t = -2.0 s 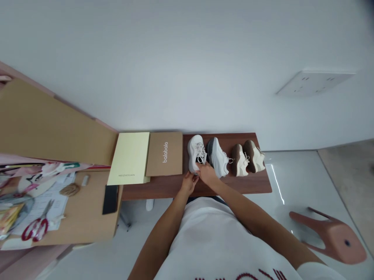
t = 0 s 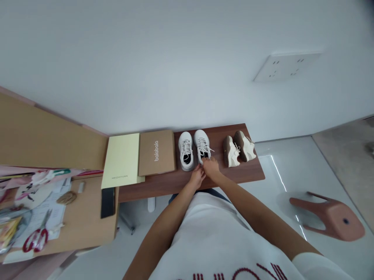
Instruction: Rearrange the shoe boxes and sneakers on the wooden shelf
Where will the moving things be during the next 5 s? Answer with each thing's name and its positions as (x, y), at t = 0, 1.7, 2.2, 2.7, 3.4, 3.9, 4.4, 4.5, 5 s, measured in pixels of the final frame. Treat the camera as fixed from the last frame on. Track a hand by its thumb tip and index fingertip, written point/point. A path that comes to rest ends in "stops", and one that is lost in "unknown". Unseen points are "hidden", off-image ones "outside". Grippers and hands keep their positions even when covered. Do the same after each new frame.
small cream sneaker: (232, 152) (220, 146) (220, 145) (220, 146) (220, 146) (220, 146) (221, 144) (227, 143) (230, 146)
small cream sneaker: (245, 146) (245, 146) (243, 145) (235, 142) (235, 144) (235, 144) (243, 142) stops
left hand: (204, 169)/(202, 163) (222, 168)/(222, 160) (225, 169)/(224, 158) (226, 172)/(222, 159) (225, 173)/(223, 164) (216, 173)/(218, 176) (228, 157)/(225, 155) (230, 153)/(229, 153) (229, 154)/(232, 157)
right hand: (204, 165)/(202, 163) (229, 162)/(221, 157) (243, 157)/(247, 154) (234, 155)/(234, 151) (240, 156)/(238, 151) (240, 158)/(242, 153) (247, 151)/(247, 153) (252, 149)/(252, 151) (250, 151)/(247, 155)

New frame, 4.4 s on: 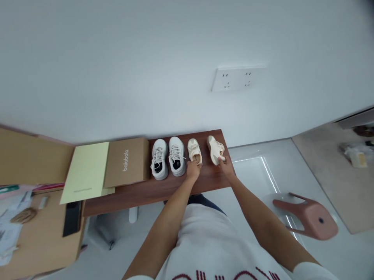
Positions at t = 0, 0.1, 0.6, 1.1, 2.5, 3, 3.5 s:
white sneaker: (160, 159) (160, 159) (160, 159) (160, 159) (172, 166) stops
white sneaker: (176, 156) (176, 156) (176, 156) (176, 156) (191, 162) stops
small cream sneaker: (195, 152) (200, 150) (203, 154) (206, 157) stops
left hand: (201, 164)/(199, 163) (203, 161)/(203, 161) (203, 162)/(207, 164) (197, 173)/(195, 169) (168, 180)/(168, 177) (109, 187)/(105, 181) (113, 178)/(120, 177)

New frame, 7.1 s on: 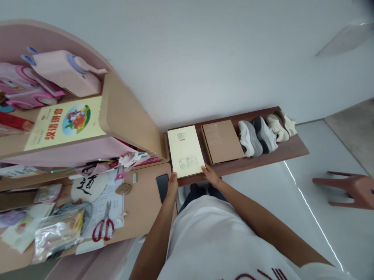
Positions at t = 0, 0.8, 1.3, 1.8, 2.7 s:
right hand: (201, 164)/(200, 162) (198, 165)/(203, 158) (196, 165)/(201, 153) (195, 164)/(201, 152) (192, 156)/(199, 150)

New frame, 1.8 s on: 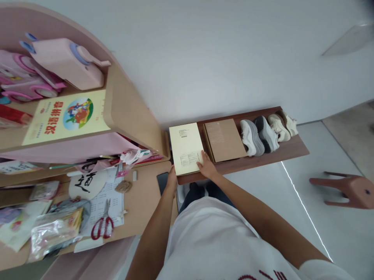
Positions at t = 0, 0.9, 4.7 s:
left hand: (176, 164)/(179, 165) (173, 161)/(174, 162) (179, 159)/(171, 154)
right hand: (197, 163)/(202, 151) (195, 155)/(200, 149) unknown

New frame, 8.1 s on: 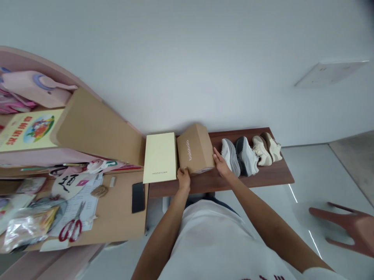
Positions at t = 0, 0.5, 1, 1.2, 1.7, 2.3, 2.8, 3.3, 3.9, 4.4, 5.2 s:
white sneaker: (231, 156) (231, 156) (231, 156) (231, 156) (228, 154) (221, 147) (217, 145) (216, 145) stops
white sneaker: (247, 156) (247, 156) (247, 156) (247, 156) (247, 156) (247, 156) (247, 156) (247, 156) (245, 154) (237, 143) (235, 146)
left hand: (185, 167)/(183, 166) (179, 167)/(177, 164) (186, 169)/(178, 166) (186, 169)/(176, 166) (227, 178)/(224, 169) (227, 169)/(228, 165) (224, 164)/(225, 161) (223, 164)/(223, 160) (247, 172)/(240, 163) (236, 158)/(230, 154) (239, 169)/(237, 167)

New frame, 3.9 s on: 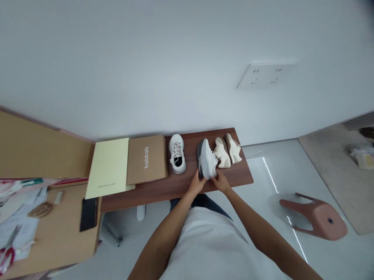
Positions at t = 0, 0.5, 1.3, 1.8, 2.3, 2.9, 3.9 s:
white sneaker: (207, 159) (198, 148) (195, 151) stops
small cream sneaker: (222, 153) (222, 153) (222, 153) (221, 153) (221, 152) (214, 143) (212, 145)
small cream sneaker: (234, 149) (234, 149) (234, 149) (233, 146) (231, 144) (228, 142) (225, 143)
left hand: (205, 179)/(200, 169) (196, 164)/(192, 160) (200, 174)/(199, 172) (221, 168)/(221, 164) (221, 166)/(221, 163) (218, 158)/(218, 155) (219, 160)/(218, 159)
right hand: (212, 178)/(214, 172) (200, 164)/(198, 160) (209, 163)/(208, 158) (236, 156)/(237, 150) unknown

